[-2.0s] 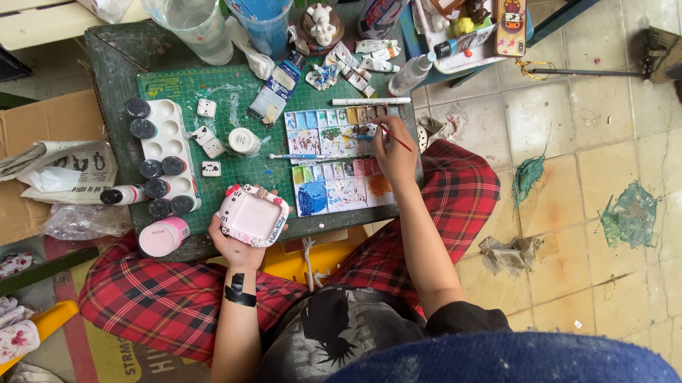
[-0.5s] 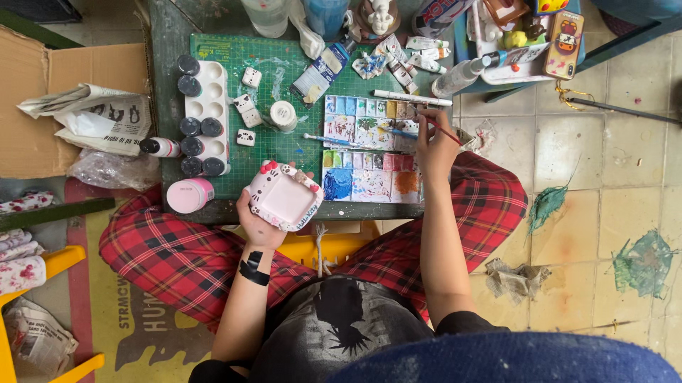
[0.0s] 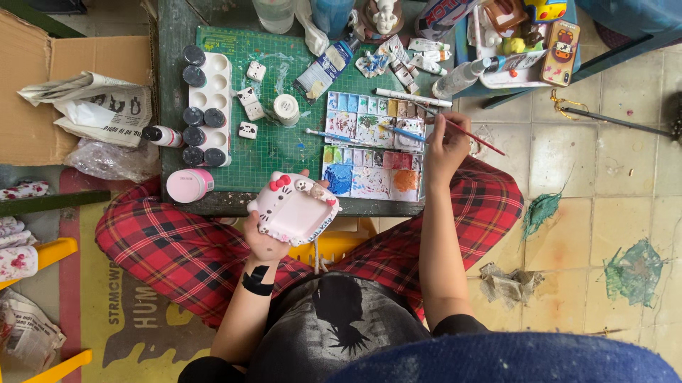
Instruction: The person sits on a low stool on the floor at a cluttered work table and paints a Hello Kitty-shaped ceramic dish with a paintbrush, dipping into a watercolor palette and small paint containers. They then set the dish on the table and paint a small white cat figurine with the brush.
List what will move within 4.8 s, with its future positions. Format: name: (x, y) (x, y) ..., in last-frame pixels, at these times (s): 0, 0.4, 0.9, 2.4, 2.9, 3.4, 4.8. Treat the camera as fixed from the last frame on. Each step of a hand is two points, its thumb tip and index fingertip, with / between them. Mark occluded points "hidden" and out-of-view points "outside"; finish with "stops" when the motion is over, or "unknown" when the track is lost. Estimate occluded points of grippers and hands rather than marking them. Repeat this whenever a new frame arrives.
Hello Kitty ceramic dish: (295, 210) (307, 225) (316, 243) (326, 245) (332, 245) (330, 241) (325, 239)
red-handled paintbrush: (460, 130) (407, 190) (419, 196) (442, 212) (446, 212) (444, 205) (444, 215)
left hand: (248, 208)/(290, 170) (272, 235)/(319, 190) (280, 254)/(333, 205) (303, 263)/(347, 211) (312, 262)/(352, 211) (311, 258)/(350, 207) (298, 251)/(345, 205)
right hand: (440, 114)/(439, 115) (384, 193)/(384, 192) (399, 202)/(394, 203) (407, 217)/(401, 214) (409, 219)/(401, 216) (409, 212)/(402, 210) (406, 222)/(400, 218)

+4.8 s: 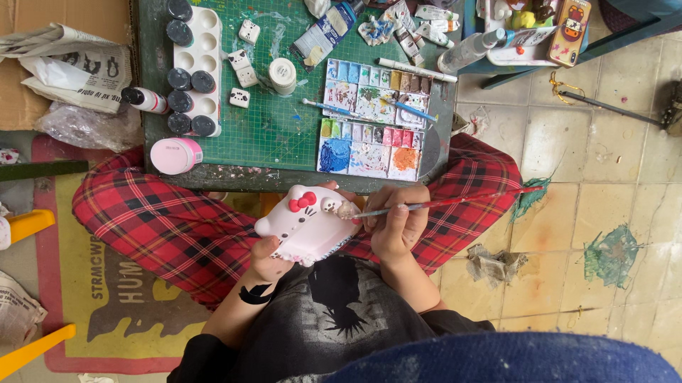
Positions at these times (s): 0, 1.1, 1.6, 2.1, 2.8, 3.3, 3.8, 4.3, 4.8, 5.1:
Hello Kitty ceramic dish: (307, 224) (300, 224) (299, 227) (298, 222) (300, 213) (303, 209) (315, 205) (318, 214) stops
red-handled paintbrush: (445, 201) (438, 209) (439, 224) (432, 215) (438, 204) (440, 190) (440, 182) (432, 219) (428, 231) (427, 229)
left hand: (273, 239)/(332, 186) (263, 236)/(325, 187) (259, 235)/(321, 188) (255, 229)/(313, 181) (255, 215)/(307, 172) (255, 210)/(304, 167) (284, 220)/(312, 172) (288, 230)/(318, 190) (293, 235)/(320, 201) (293, 235)/(320, 200)
right hand: (402, 208)/(394, 203) (397, 209)/(391, 206) (383, 220)/(382, 214) (378, 211)/(377, 206) (387, 197)/(385, 195) (404, 185)/(398, 185) (405, 183)/(397, 184) (377, 201)/(379, 196) (373, 204)/(376, 199) (373, 205)/(375, 200)

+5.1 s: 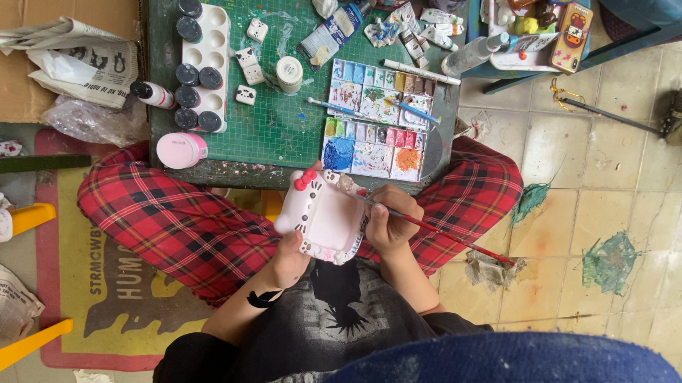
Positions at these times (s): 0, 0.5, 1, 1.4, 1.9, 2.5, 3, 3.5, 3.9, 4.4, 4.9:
red-handled paintbrush: (435, 229) (439, 224) (440, 217) (449, 200) (445, 217) (445, 220) (459, 190) (448, 202) (437, 196) (439, 190) (436, 185)
left hand: (297, 233)/(324, 197) (302, 235)/(327, 210) (303, 234)/(326, 202) (295, 232)/(321, 186) (302, 236)/(320, 172) (303, 239)/(318, 173) (281, 216)/(328, 160) (270, 209)/(334, 165) (260, 209)/(332, 181) (259, 212)/(318, 180) (258, 208)/(318, 171)
right hand: (380, 204)/(382, 198) (386, 202)/(386, 196) (390, 201)/(390, 194) (414, 193)/(408, 191) (390, 202)/(390, 194) (386, 201)/(388, 196) (443, 186)/(431, 185) (407, 198)/(401, 196) (399, 199)/(392, 200) (393, 193)/(388, 197) (396, 188)/(390, 194)

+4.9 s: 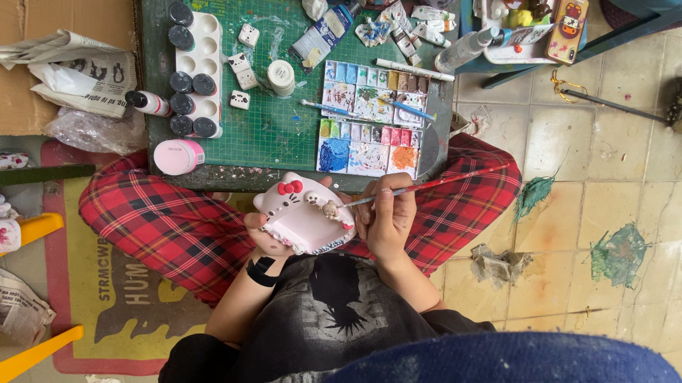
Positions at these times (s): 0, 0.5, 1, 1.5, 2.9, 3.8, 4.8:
Hello Kitty ceramic dish: (306, 215) (306, 215) (308, 216) (305, 200) (264, 139) (266, 139) (274, 137)
red-handled paintbrush: (424, 185) (422, 182) (425, 184) (451, 164) (424, 144) (400, 144) (386, 157)
left hand: (253, 211)/(311, 174) (252, 212)/(324, 179) (256, 215)/(314, 176) (263, 199)/(308, 161) (265, 136)/(265, 129) (230, 129)/(247, 117) (244, 126)/(251, 120)
right hand: (386, 189)/(380, 195) (386, 186)/(380, 193) (388, 187)/(383, 191) (432, 158)/(422, 160) (402, 137)/(405, 134) (372, 141)/(371, 142) (360, 156)/(358, 155)

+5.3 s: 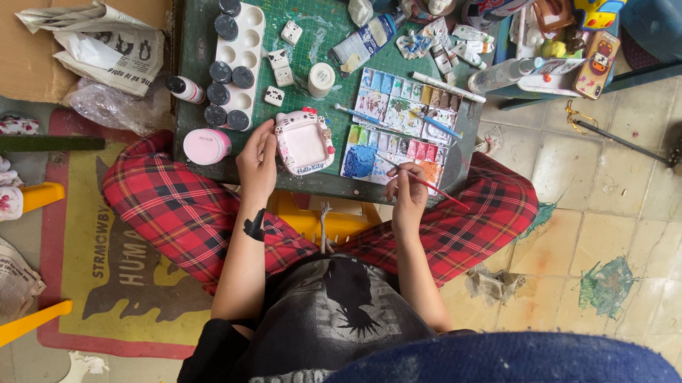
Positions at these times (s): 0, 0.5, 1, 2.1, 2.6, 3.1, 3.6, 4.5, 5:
Hello Kitty ceramic dish: (304, 141) (307, 138) (317, 141) (337, 144) (331, 149) (345, 155) (346, 148) (329, 154) (338, 147)
red-handled paintbrush: (422, 182) (424, 181) (421, 180) (438, 166) (436, 155) (445, 164) (445, 167) (463, 174) (464, 173)
left hand: (272, 135)/(271, 119) (284, 140)/(274, 115) (290, 145)/(284, 115) (303, 142)/(301, 119) (303, 146)/(302, 124) (316, 155)/(324, 141) (315, 162)/(326, 151) (330, 171)/(294, 123) (337, 176)/(306, 114)
right hand: (404, 172)/(401, 168) (407, 171)/(401, 167) (402, 173)/(402, 171) (420, 158)/(421, 154) (417, 145)/(419, 143) (424, 155)/(427, 150) (423, 156)/(423, 154) (447, 162)/(447, 160) (462, 166)/(457, 164)

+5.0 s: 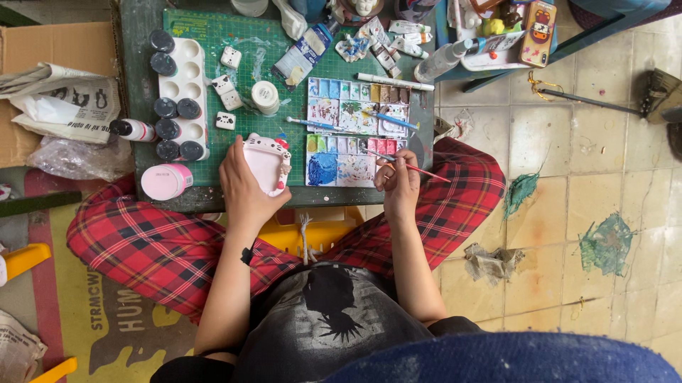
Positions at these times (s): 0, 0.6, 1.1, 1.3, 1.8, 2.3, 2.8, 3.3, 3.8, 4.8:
Hello Kitty ceramic dish: (265, 165) (271, 155) (275, 153) (276, 152) (275, 154) (269, 153) (252, 156) stops
red-handled paintbrush: (406, 165) (428, 162) (426, 166) (426, 164) (428, 160) (431, 174) (398, 182) (341, 190) (338, 208) (306, 200)
small red paint bottle with dark cap: (189, 109) (189, 109) (189, 109) (189, 109) (189, 109) (189, 109) (198, 100) (290, 167) (319, 199) (281, 197)
left hand: (285, 191)/(238, 138) (292, 178)/(240, 134) (293, 176)/(246, 133) (294, 177)/(248, 134) (293, 177)/(248, 134) (287, 181)/(245, 138) (204, 111)/(184, 90) (294, 185)/(264, 137) (305, 175)/(322, 189) (260, 180)/(273, 203)
right hand: (402, 159)/(398, 158) (414, 155)/(418, 153) (410, 155)/(414, 151) (410, 152)/(416, 152) (414, 148)/(418, 157) (414, 158)/(419, 156) (386, 156)/(377, 150) (313, 182)/(315, 166) (309, 210)/(315, 191) (305, 206)/(295, 200)

